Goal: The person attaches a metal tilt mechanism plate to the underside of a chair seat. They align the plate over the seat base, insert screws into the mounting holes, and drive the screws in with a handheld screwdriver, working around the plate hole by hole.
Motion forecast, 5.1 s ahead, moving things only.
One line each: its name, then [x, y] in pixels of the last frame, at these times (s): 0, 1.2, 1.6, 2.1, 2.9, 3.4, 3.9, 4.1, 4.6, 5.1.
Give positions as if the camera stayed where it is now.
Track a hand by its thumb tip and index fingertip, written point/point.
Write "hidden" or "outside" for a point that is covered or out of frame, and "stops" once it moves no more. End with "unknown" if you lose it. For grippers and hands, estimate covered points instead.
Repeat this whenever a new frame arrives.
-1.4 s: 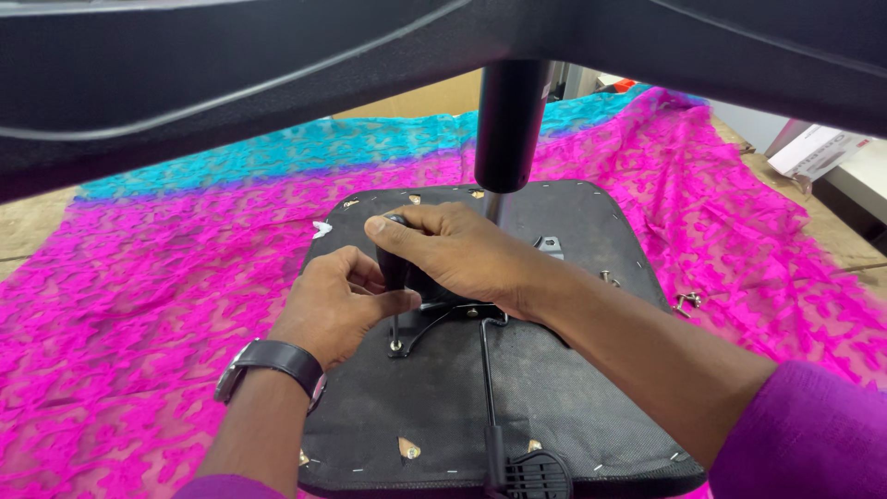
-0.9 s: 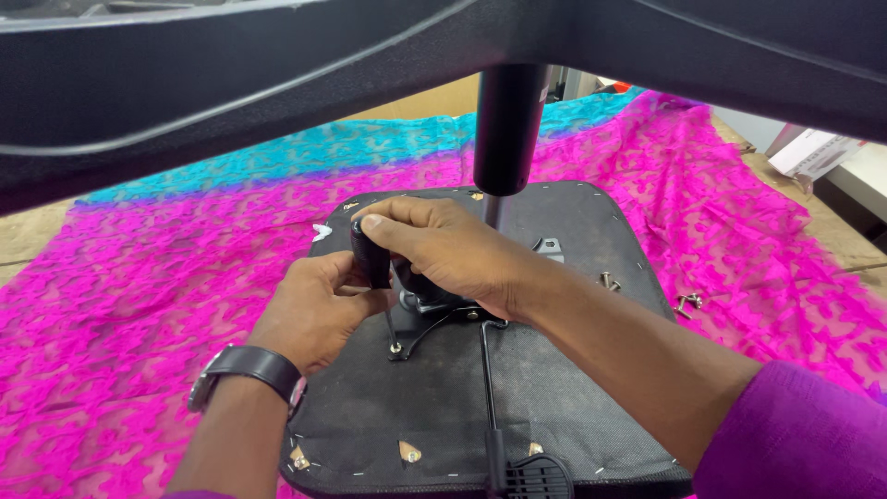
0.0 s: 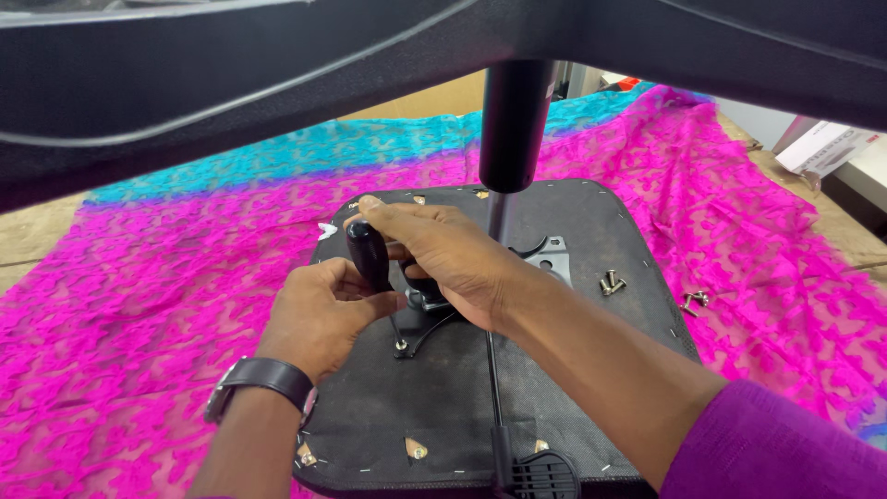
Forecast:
left hand: [406, 299]/[381, 293] [393, 300]/[399, 274] [377, 294]/[383, 274] [405, 293]/[375, 290] [407, 293]/[371, 291] [395, 302]/[398, 281] [414, 303]/[383, 290] [393, 304]/[397, 274] [410, 302]/[358, 301] [394, 298]/[386, 284]
right hand: [366, 204]/[352, 245] [373, 224]/[363, 228] [353, 218]/[351, 235] [331, 225]/[357, 272] [350, 217]/[340, 231] [364, 219]/[343, 217] [346, 243]/[344, 222] [365, 219]/[350, 214] [338, 244]/[344, 240] [371, 204]/[363, 211]

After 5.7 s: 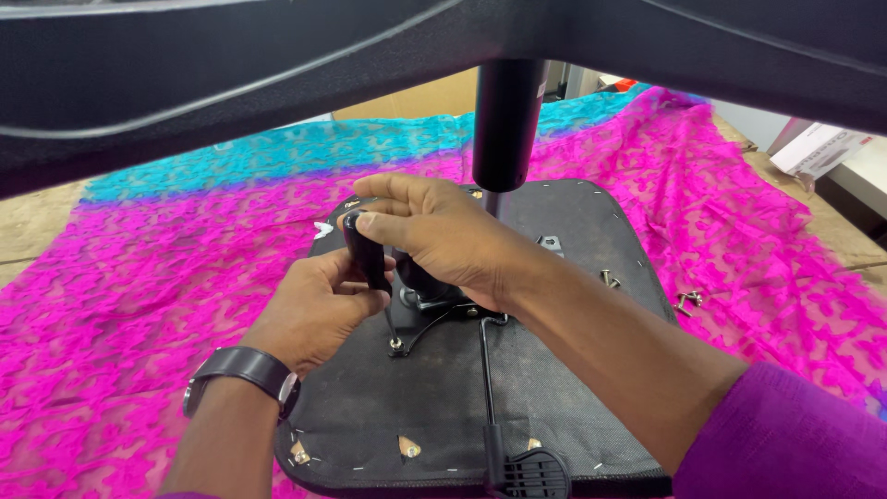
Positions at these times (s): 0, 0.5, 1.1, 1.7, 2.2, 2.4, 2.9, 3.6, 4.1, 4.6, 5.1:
black-handled screwdriver: [374, 277] [377, 275] [386, 272] [380, 266] [381, 270] [386, 273] [391, 273] [380, 276] [383, 278] [389, 285] [398, 264]
left hand: [387, 297]/[391, 269] [404, 293]/[362, 297] [404, 285]/[372, 280] [390, 283]/[377, 277] [412, 286]/[375, 270] [390, 292]/[398, 264] [413, 301]/[373, 298] [406, 296]/[384, 288] [396, 302]/[391, 278] [400, 292]/[384, 287] [411, 272]/[403, 263]
right hand: [359, 216]/[355, 190] [337, 230]/[340, 228] [353, 219]/[364, 211] [360, 196]/[367, 201] [354, 206]/[343, 227] [381, 198]/[360, 203] [350, 209]/[355, 205] [345, 231]/[338, 222] [360, 245]/[336, 224] [360, 256]/[348, 224] [373, 223]/[361, 202]

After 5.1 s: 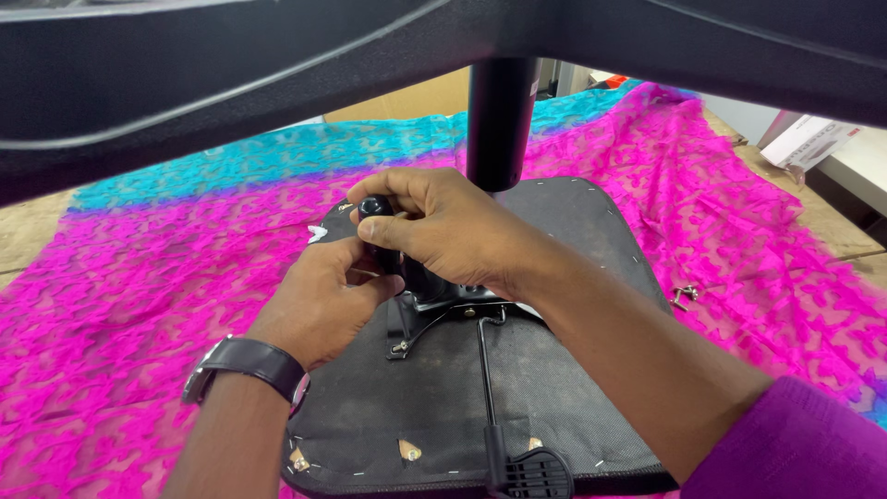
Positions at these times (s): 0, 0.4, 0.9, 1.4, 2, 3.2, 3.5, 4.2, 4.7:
black-handled screwdriver: [389, 268] [392, 272] [394, 268] [402, 271] [417, 267] [470, 286] [545, 299] [545, 328] [581, 324]
silver screw: [399, 347] [399, 347] [399, 347] [399, 347] [399, 347] [429, 344] [435, 328] [450, 315] hidden
left hand: [404, 275]/[395, 267] [404, 286]/[394, 276] [406, 281]/[398, 266] [382, 282]/[393, 248] [390, 350]/[411, 319] [433, 355]/[423, 356] [433, 340]/[438, 334] [454, 327]/[454, 317] [477, 326]/[469, 315]
right hand: [364, 227]/[351, 205] [369, 236]/[356, 214] [367, 224]/[356, 202] [386, 208]/[385, 194] [413, 191]/[408, 184] [402, 191]/[400, 201] [397, 234]/[428, 267] [459, 312]/[474, 322] [508, 292]/[518, 298]

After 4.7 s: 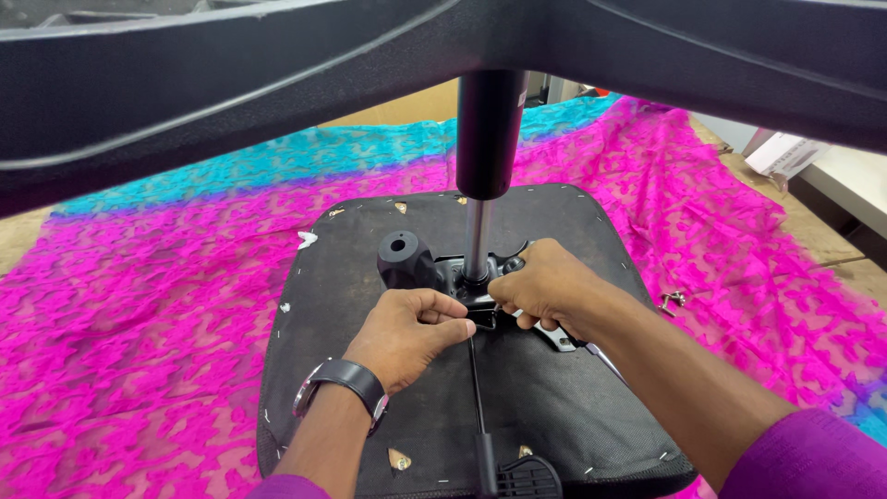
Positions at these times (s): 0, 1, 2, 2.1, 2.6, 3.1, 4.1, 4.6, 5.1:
black-handled screwdriver: [571, 324] [627, 326] [498, 265] [495, 266] [489, 264] [487, 268] [494, 270] [517, 242] [517, 199]
left hand: [470, 328]/[462, 317] [453, 336]/[445, 332] [421, 328]/[389, 260] [419, 324]/[392, 256] [420, 318]/[396, 267] [422, 313]/[397, 267] [442, 312]/[411, 271] [472, 243]/[418, 194] [502, 181]/[464, 161]
right hand: [500, 294]/[510, 300] [573, 269]/[592, 291] [464, 289]/[484, 264] [461, 289]/[479, 271] [460, 279]/[477, 265] [455, 283]/[473, 266] [455, 291]/[504, 312] [478, 240]/[492, 211] [469, 192]/[470, 156]

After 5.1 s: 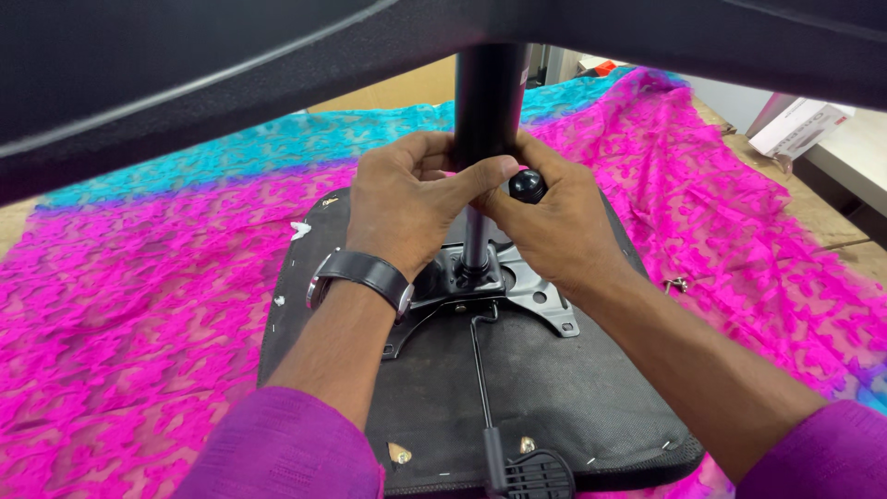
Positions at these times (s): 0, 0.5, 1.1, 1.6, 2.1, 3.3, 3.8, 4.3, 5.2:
black-handled screwdriver: [527, 187] [530, 184] [536, 184] [530, 186] [535, 186] [510, 271] [514, 261] [547, 286] [552, 227]
left hand: [512, 169]/[468, 146] [503, 170]/[471, 155] [497, 179]/[466, 166] [494, 181]/[465, 167] [498, 181]/[480, 164] [403, 184]/[436, 221] [393, 195]/[431, 227] [372, 215]/[390, 222] [494, 139]/[479, 111]
right hand: [475, 181]/[475, 142] [469, 186]/[473, 157] [468, 199]/[476, 160] [462, 204]/[477, 168] [457, 193]/[484, 163] [464, 296]/[494, 295] [467, 294]/[498, 276] [476, 284]/[508, 259] [457, 172]/[471, 162]

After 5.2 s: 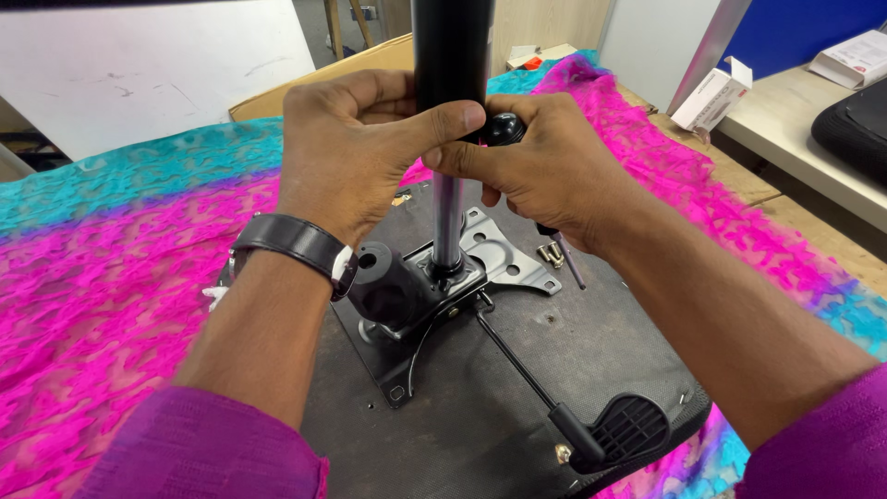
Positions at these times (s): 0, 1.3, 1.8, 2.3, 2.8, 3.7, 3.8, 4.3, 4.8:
black-handled screwdriver: [541, 211] [558, 243] [551, 250] [522, 322] [356, 240] [329, 226] stops
tilt mechanism plate with gas cylinder and chair base: [438, 284] [442, 292] [438, 290] [411, 304] stops
left hand: [466, 117]/[439, 90] [490, 139]/[473, 106] [410, 143]/[408, 131] [347, 345]/[339, 311] [352, 323]/[342, 298] [360, 306]/[341, 285] stops
right hand: [427, 163]/[436, 152] [458, 176]/[483, 169] [449, 171]/[482, 155] [432, 262]/[452, 279] [320, 157]/[346, 176] [306, 191]/[336, 203] [305, 192]/[335, 203] [309, 193]/[341, 204] [303, 211]/[331, 195]

